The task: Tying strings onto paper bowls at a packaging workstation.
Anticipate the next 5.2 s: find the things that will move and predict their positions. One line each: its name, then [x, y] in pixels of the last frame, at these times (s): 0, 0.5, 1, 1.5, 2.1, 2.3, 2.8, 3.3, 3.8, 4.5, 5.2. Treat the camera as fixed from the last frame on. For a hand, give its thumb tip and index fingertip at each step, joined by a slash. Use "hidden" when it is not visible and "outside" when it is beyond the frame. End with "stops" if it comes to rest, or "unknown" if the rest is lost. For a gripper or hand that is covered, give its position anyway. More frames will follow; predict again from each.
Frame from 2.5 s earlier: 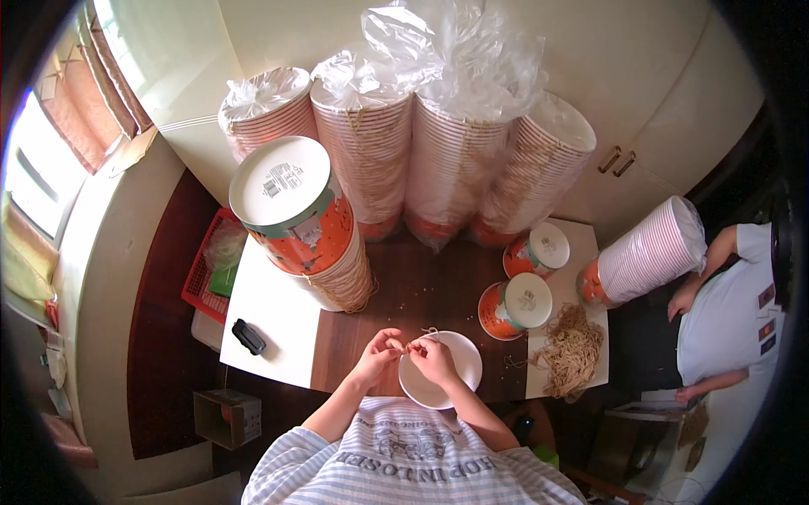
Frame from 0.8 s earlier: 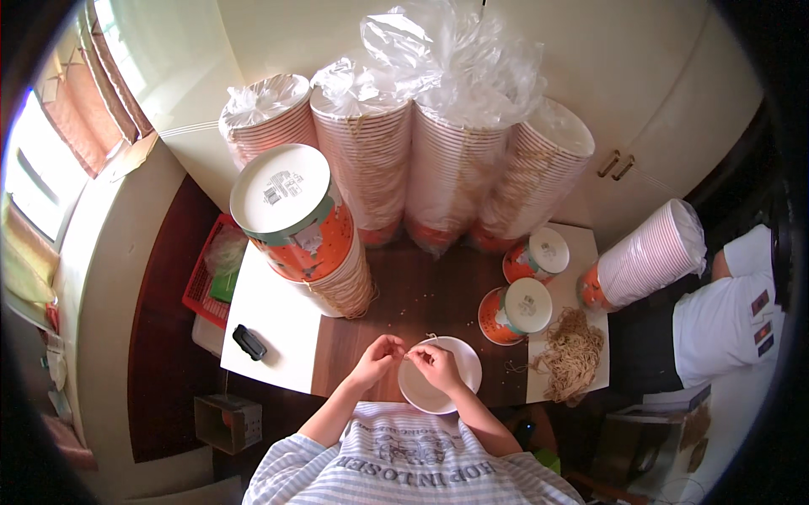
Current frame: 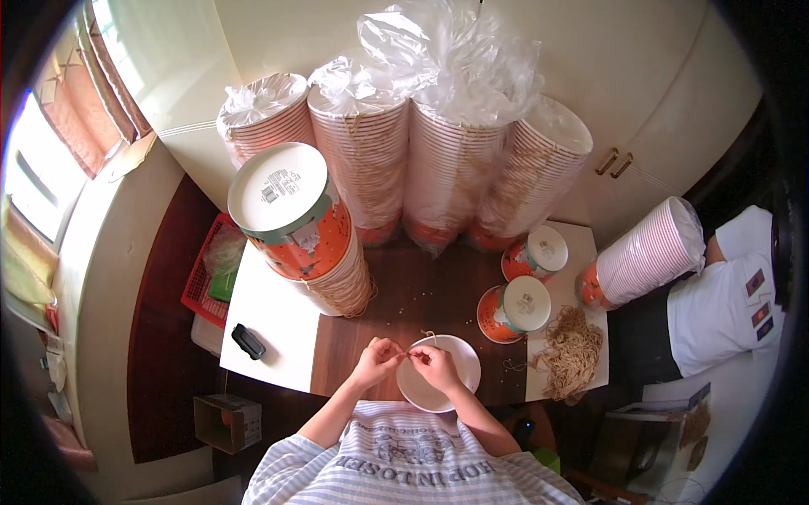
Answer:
piece of tan string: [407, 352] [407, 352] [406, 352] [406, 354] [406, 354] [406, 354] [405, 360] [407, 363] [412, 364] [428, 360] [418, 364]
left hand: [401, 356]/[398, 353] [400, 358]/[399, 352] [401, 356]/[400, 350] [399, 361]/[399, 353] [401, 361]/[401, 350] [401, 358]/[400, 349] [397, 354]/[396, 347] [391, 352]/[391, 346] [390, 351]/[390, 347] [390, 366]/[393, 374] [390, 353]/[391, 359]
right hand: [411, 355]/[410, 352] [412, 355]/[411, 351] [412, 356]/[411, 352] [412, 356]/[412, 351] [411, 357]/[410, 353] [410, 357]/[410, 353] [409, 362]/[410, 360] [408, 366]/[411, 364] [409, 365]/[411, 365] [402, 379]/[403, 376] [388, 394]/[392, 393]

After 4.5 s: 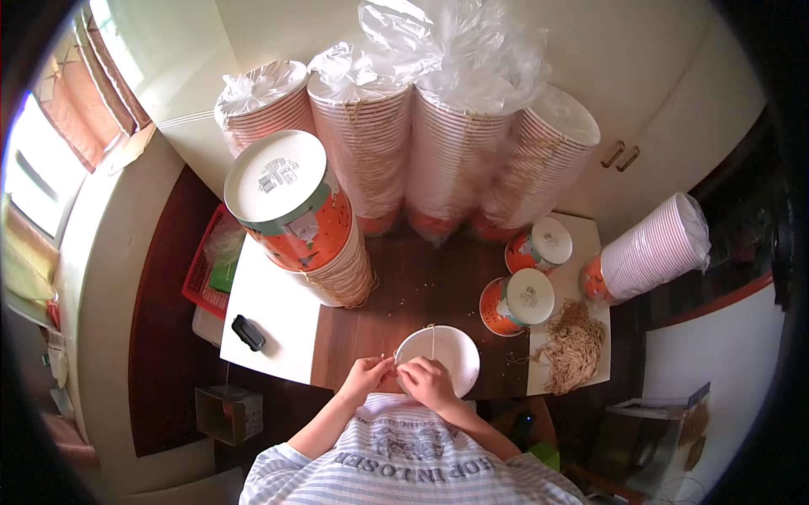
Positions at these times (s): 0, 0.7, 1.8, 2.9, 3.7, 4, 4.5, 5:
orange paper bowl with white interior: [439, 362] [436, 362] [423, 358] [423, 312] [423, 310] [423, 311] stops
piece of tan string: [430, 352] [419, 357] [413, 368] [457, 309] [430, 334] [427, 342] [437, 344] [419, 339]
left hand: [390, 358]/[394, 367] [391, 345]/[392, 351] [402, 313]/[403, 322] [392, 326]/[382, 327] [409, 355]/[414, 350] [408, 353]/[410, 349] [398, 334]/[391, 344] [388, 333]/[388, 340]
right hand: [402, 372]/[404, 369] [389, 387]/[393, 386] [427, 412]/[433, 406] [479, 308]/[464, 305] [422, 345]/[418, 333] [423, 350]/[423, 346] [427, 345]/[427, 342] [411, 340]/[411, 338]

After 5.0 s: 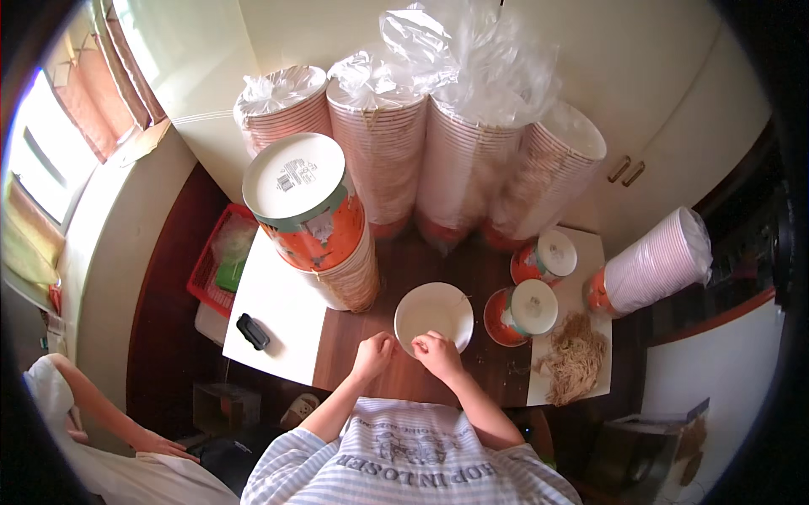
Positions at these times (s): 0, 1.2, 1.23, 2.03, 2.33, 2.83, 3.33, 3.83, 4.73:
orange paper bowl with white interior: [434, 321] [433, 343] [433, 343] [434, 342] [434, 341] [437, 336] stops
piece of tan string: [423, 345] [404, 353] [404, 353] [402, 349] [402, 349] [405, 344] [409, 339] [413, 338] [406, 328]
left hand: [393, 337]/[393, 344] [392, 344]/[387, 343] [392, 344]/[387, 343] [392, 342]/[387, 343] [391, 342]/[387, 343] [392, 353]/[393, 344] [398, 352]/[398, 345] [379, 349]/[381, 348] [409, 341]/[410, 338]

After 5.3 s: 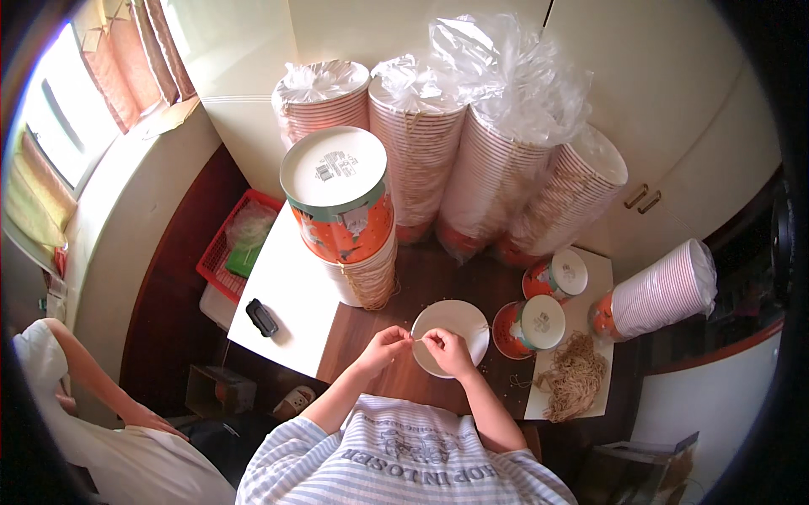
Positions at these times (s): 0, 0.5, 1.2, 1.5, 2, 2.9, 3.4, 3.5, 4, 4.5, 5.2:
right hand: [424, 340]/[426, 339] [413, 356]/[416, 354] [415, 348]/[415, 329] [416, 348]/[415, 328] [417, 342]/[419, 327] [417, 343]/[420, 328] [418, 343]/[421, 329] [417, 343]/[421, 330] [417, 342]/[422, 332] [416, 349]/[417, 345] [422, 341]/[421, 341]

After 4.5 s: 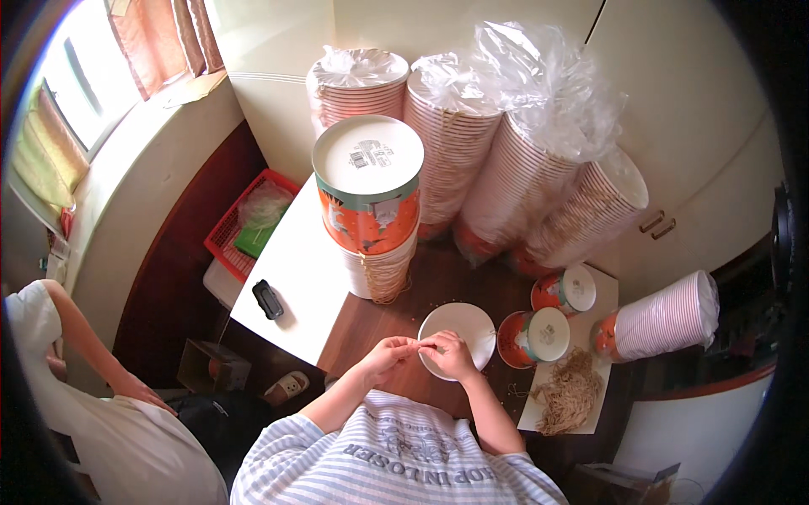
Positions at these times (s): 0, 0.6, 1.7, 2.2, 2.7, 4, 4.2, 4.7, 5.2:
orange paper bowl with white interior: [458, 341] [456, 339] [455, 339] [453, 339] [454, 339] [467, 327] stops
piece of tan string: [421, 345] [422, 340] [422, 344] [425, 346] [450, 366] [478, 357] [478, 356] [475, 357] [486, 345]
left hand: [415, 344]/[419, 346] [418, 343]/[415, 342] [418, 350]/[419, 340] [409, 346]/[407, 341] [406, 349]/[410, 348] [434, 351]/[436, 354] [434, 348]/[434, 352] [438, 342]/[435, 344] [420, 344]/[416, 346]
right hand: [423, 347]/[424, 344] [429, 340]/[428, 340] [428, 342]/[429, 341] [432, 344]/[436, 333] [410, 379]/[409, 373] [430, 372]/[437, 376] [432, 373]/[436, 375] [431, 373]/[433, 376] [460, 365]/[466, 354]

